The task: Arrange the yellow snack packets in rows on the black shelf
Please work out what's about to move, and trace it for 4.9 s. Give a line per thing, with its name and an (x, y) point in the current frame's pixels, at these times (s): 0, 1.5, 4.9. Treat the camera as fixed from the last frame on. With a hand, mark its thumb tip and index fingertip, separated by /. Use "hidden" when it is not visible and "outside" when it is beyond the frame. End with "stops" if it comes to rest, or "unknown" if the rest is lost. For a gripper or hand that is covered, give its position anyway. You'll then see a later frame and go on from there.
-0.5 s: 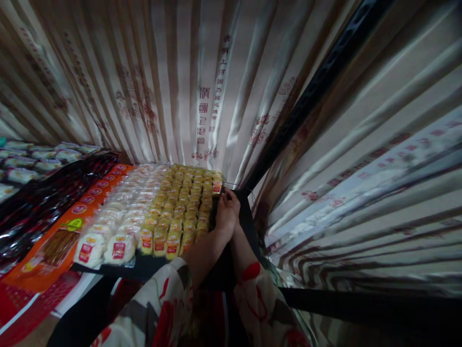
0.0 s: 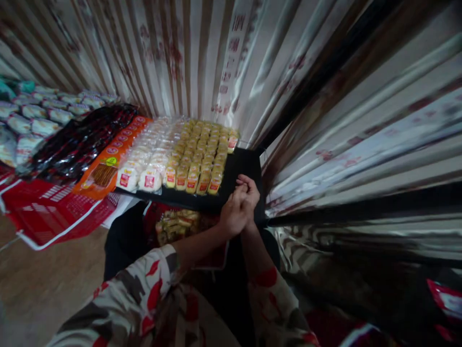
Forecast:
left hand: (243, 209)/(243, 195) (175, 227)/(179, 213) (220, 236)/(220, 219)
right hand: (241, 186)/(238, 178) (189, 230)/(187, 224) (215, 218)/(211, 207)

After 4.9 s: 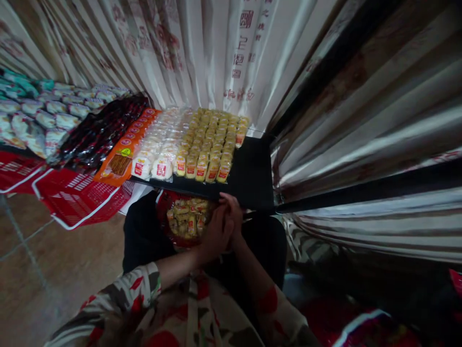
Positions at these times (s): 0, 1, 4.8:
yellow snack packet: hidden (197, 223) (241, 142)
left hand: (231, 218)/(231, 203) (193, 229)/(194, 216) (190, 227)/(192, 225)
right hand: (226, 203)/(222, 193) (202, 227)/(197, 220) (204, 225)/(200, 219)

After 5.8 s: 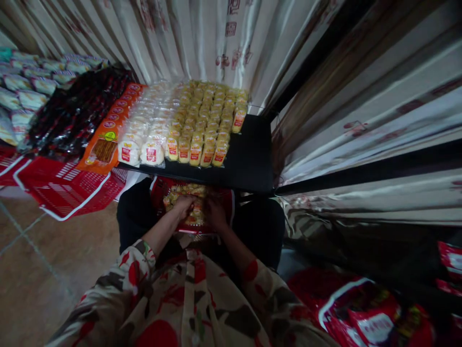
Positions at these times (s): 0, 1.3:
yellow snack packet: (198, 206) (245, 163)
left hand: (199, 199)/(197, 200) (239, 174)/(238, 173)
right hand: (203, 207)/(202, 200) (244, 167)/(243, 163)

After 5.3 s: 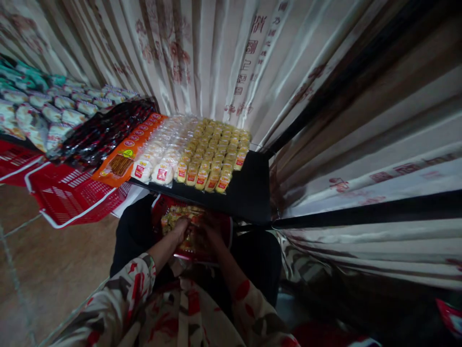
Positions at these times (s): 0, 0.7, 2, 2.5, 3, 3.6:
yellow snack packet: hidden (211, 225) (244, 171) (241, 162) (240, 163) (238, 165)
left hand: (191, 220)/(192, 219) (206, 232)/(206, 226) (243, 185)/(240, 178) (244, 178)/(240, 169) (244, 179)/(241, 171) (240, 189)/(234, 181)

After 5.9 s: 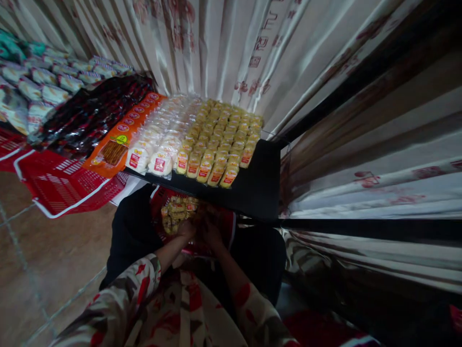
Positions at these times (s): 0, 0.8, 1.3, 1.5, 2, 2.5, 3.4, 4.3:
yellow snack packet: hidden hidden (205, 225) (208, 233) (240, 218) (252, 179) (246, 161) (245, 163)
right hand: (204, 227)/(201, 217) (206, 220)/(207, 214) (208, 230)/(212, 216) (209, 236)/(207, 217) (234, 225)/(233, 211) (251, 188)/(251, 181) (241, 177)/(244, 163) (253, 176)/(251, 166)

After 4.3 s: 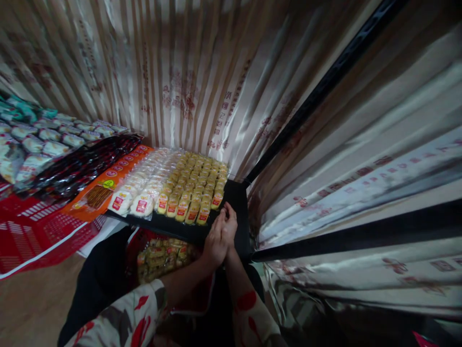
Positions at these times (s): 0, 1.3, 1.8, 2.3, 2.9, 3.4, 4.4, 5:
yellow snack packet: hidden hidden (171, 261) (181, 250) (217, 225) (218, 210) (216, 207) (216, 204)
left hand: (225, 228)/(224, 214) (169, 270)/(172, 263) (169, 265)/(172, 254) (180, 254)/(185, 246) (210, 237)/(217, 231) (218, 226)/(222, 219) (216, 224)/(221, 215) (220, 225)/(221, 212)
right hand: (222, 212)/(220, 203) (174, 266)/(173, 260) (177, 263)/(172, 257) (185, 262)/(183, 249) (218, 232)/(217, 224) (220, 215)/(220, 209) (219, 211)/(221, 204) (231, 196)/(226, 192)

